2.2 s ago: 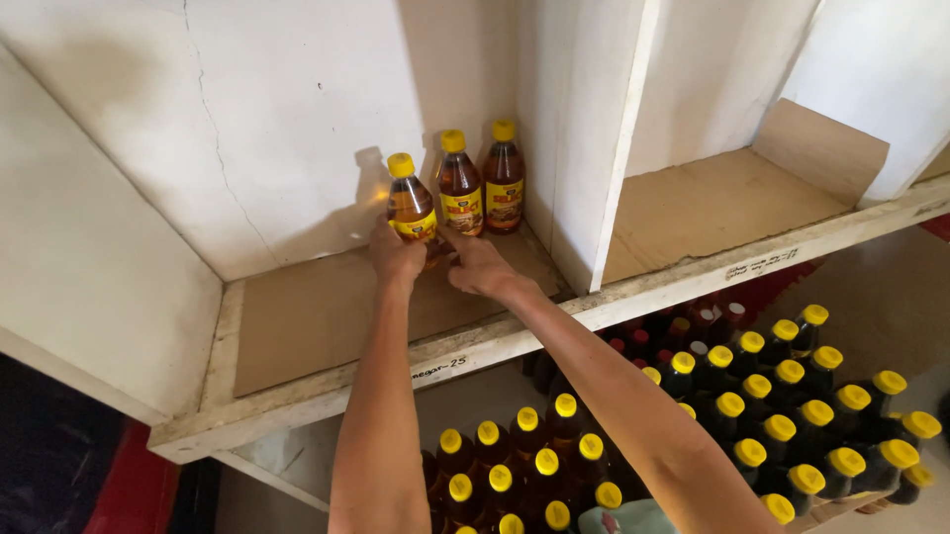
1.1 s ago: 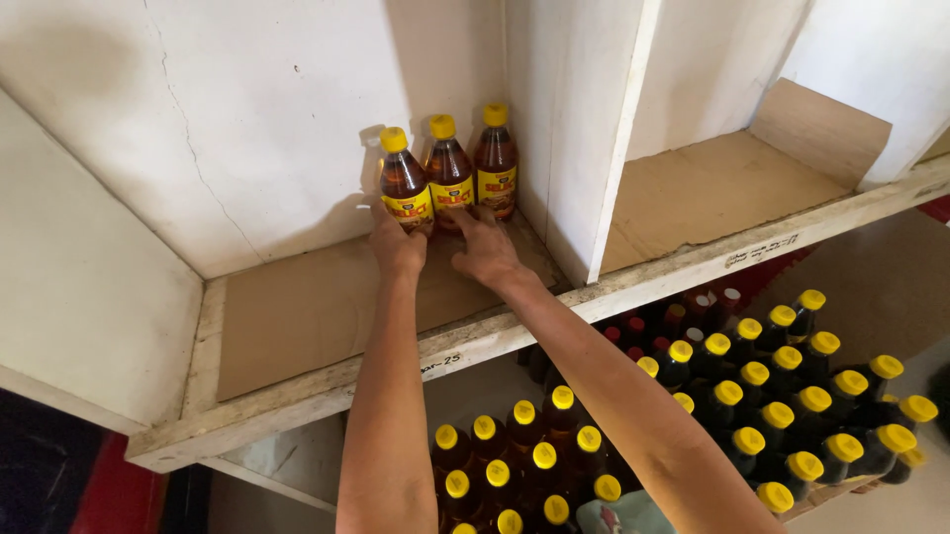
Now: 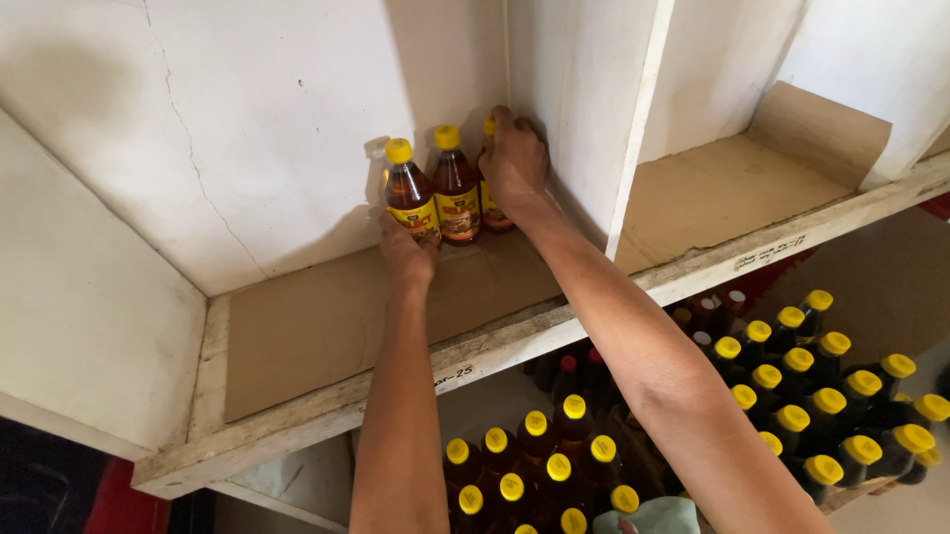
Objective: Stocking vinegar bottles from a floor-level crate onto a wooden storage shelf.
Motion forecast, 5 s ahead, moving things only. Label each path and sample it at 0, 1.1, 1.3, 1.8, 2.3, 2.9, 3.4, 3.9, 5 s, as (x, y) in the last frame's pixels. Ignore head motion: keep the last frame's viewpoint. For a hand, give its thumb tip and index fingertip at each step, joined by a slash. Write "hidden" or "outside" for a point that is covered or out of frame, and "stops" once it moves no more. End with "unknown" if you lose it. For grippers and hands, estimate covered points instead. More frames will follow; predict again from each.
yellow-capped vinegar bottle: (411, 199) (421, 231) stops
yellow-capped vinegar bottle: hidden hidden outside outside outside outside outside (459, 528) (471, 448)
left hand: (437, 235)/(397, 214) (411, 497)/(385, 471) outside outside outside outside (411, 531)/(432, 500) (386, 527)/(427, 474) (363, 426)/(406, 371)
right hand: (489, 144)/(496, 111) (526, 394)/(524, 385) (504, 469)/(497, 457) outside outside outside (513, 467)/(470, 500) (516, 446)/(479, 482) (536, 433)/(480, 463)

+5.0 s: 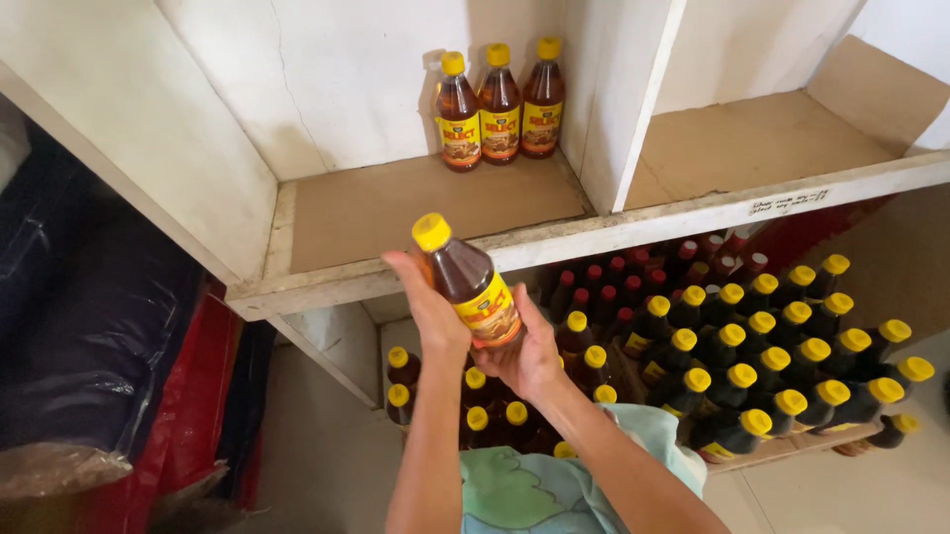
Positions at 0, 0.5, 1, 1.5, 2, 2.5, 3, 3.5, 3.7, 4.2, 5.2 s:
yellow-capped vinegar bottle: (471, 286) (475, 273) (499, 285) (509, 273) (460, 243) (463, 242) (483, 251) (422, 180) (405, 156) (404, 132) (409, 113)
left hand: (387, 258)/(427, 228) (544, 314)/(454, 285) (545, 296)/(507, 271) (557, 303)/(514, 261) (504, 272)/(465, 230) (513, 275)/(474, 235) (528, 286)/(460, 249) (466, 213)/(416, 183) (446, 186)/(401, 159) (431, 162)/(395, 147) (438, 146)/(393, 127)
right hand: (526, 286)/(477, 305) (528, 296)/(499, 294) (584, 277)/(540, 282) (542, 287)/(519, 273) (513, 310)/(515, 275) (497, 315)/(507, 265) (506, 306)/(519, 254) (473, 248)/(480, 202) (459, 222)/(458, 183) (449, 210)/(447, 186) (444, 205)/(444, 186)

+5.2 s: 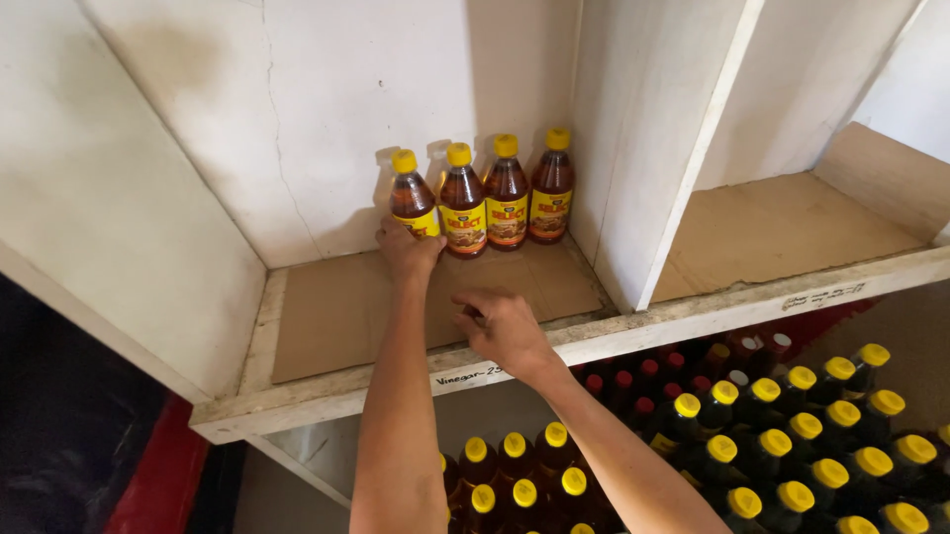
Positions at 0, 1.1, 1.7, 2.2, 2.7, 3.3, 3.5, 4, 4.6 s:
left hand: (443, 238)/(396, 219) (446, 240)/(397, 221) (444, 240)/(402, 215) (445, 240)/(400, 213) (444, 243)/(398, 211) (399, 258)/(363, 229) (437, 381)/(399, 343) (398, 524)/(374, 477) outside
right hand: (459, 318)/(457, 296) (458, 317)/(454, 299) (458, 320)/(455, 301) (459, 320)/(456, 301) (459, 320)/(457, 303) (467, 331)/(463, 320) (465, 396)/(456, 379) (475, 488)/(408, 501) (452, 518)/(439, 513)

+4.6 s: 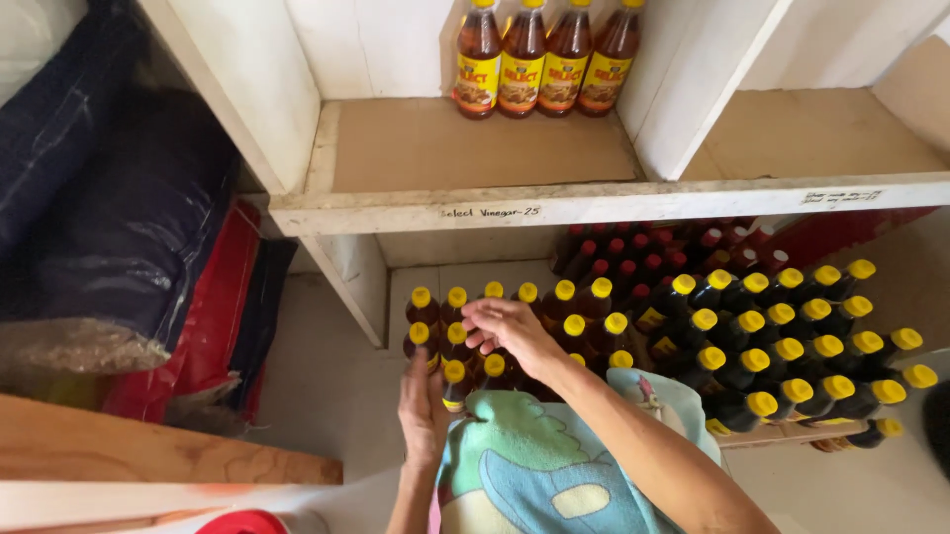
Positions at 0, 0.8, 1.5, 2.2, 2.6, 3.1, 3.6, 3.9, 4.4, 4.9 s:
yellow-capped vinegar bottle: (454, 390) (447, 384) (482, 334) (487, 276) (478, 266) (478, 259) (538, 290) (515, 263) (545, 256) (542, 265)
left hand: (436, 376)/(419, 351) (472, 364)/(460, 359) (472, 284)/(468, 284) (454, 218)/(457, 228) (430, 197)/(440, 210) (448, 207)/(446, 215) (549, 241)/(530, 239) (529, 217)/(510, 215) (605, 251)/(559, 203) (538, 189)/(535, 212)
right hand: (477, 313)/(465, 313) (458, 347)/(454, 335) (494, 278)/(463, 310) (505, 322)/(514, 251) (508, 308)/(528, 246) (584, 234)/(514, 239) (557, 241)/(531, 249) (595, 223)/(554, 234) (568, 249)/(541, 244) (580, 240)/(564, 252)

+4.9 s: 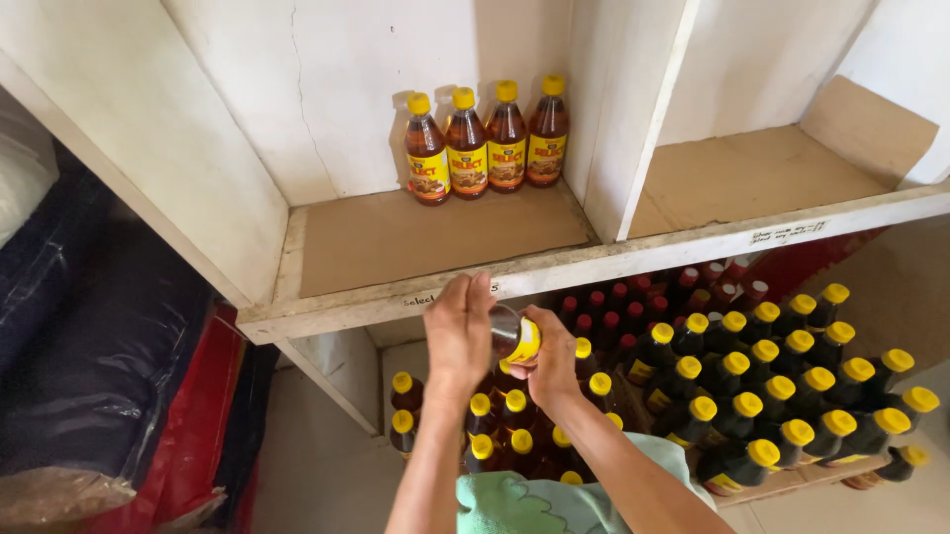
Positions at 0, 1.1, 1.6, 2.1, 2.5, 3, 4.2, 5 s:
yellow-capped vinegar bottle: (506, 335) (503, 335) (496, 328) (488, 319) (491, 334) (461, 321) (429, 292) (481, 329)
left hand: (478, 271)/(483, 290) (544, 343)/(500, 309) (537, 342)/(479, 308) (525, 332)/(473, 302) (544, 369)/(455, 331) (503, 352)/(467, 325) (453, 336)/(410, 297) (510, 377)/(488, 331)
right hand: (537, 308)/(523, 321) (526, 316)/(495, 319) (535, 313)/(516, 320) (529, 310)/(501, 340) (542, 315)/(492, 330) (518, 310)/(511, 337) (435, 329)/(459, 239) (529, 263)/(497, 257)

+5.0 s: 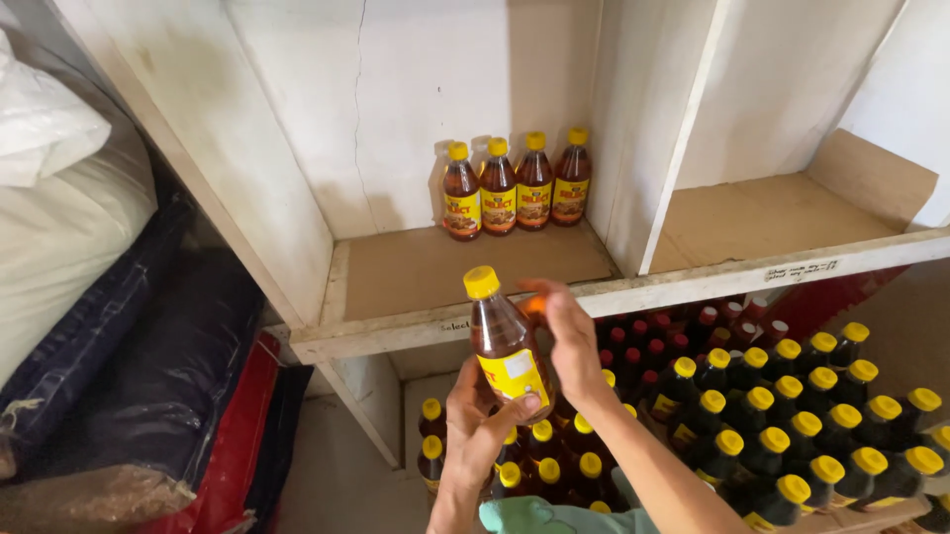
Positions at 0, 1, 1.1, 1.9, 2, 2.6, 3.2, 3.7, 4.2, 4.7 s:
yellow-capped vinegar bottle: (508, 353) (471, 278) (459, 268) (418, 233) (417, 227) (416, 196) (419, 191) stops
left hand: (535, 397)/(514, 356) (501, 323)/(475, 285) (490, 309)/(460, 279) (444, 256)/(410, 239) (443, 250)/(407, 231) (441, 225)/(402, 211) (441, 223)/(408, 206) stops
right hand: (551, 294)/(521, 289) (525, 279)/(520, 279) (515, 284)/(513, 277) (495, 271)/(496, 262) (496, 263)/(494, 254) (476, 170)/(475, 145) (443, 156)/(458, 133) (444, 160)/(456, 133) (446, 159)/(455, 130) (477, 195)/(468, 169)

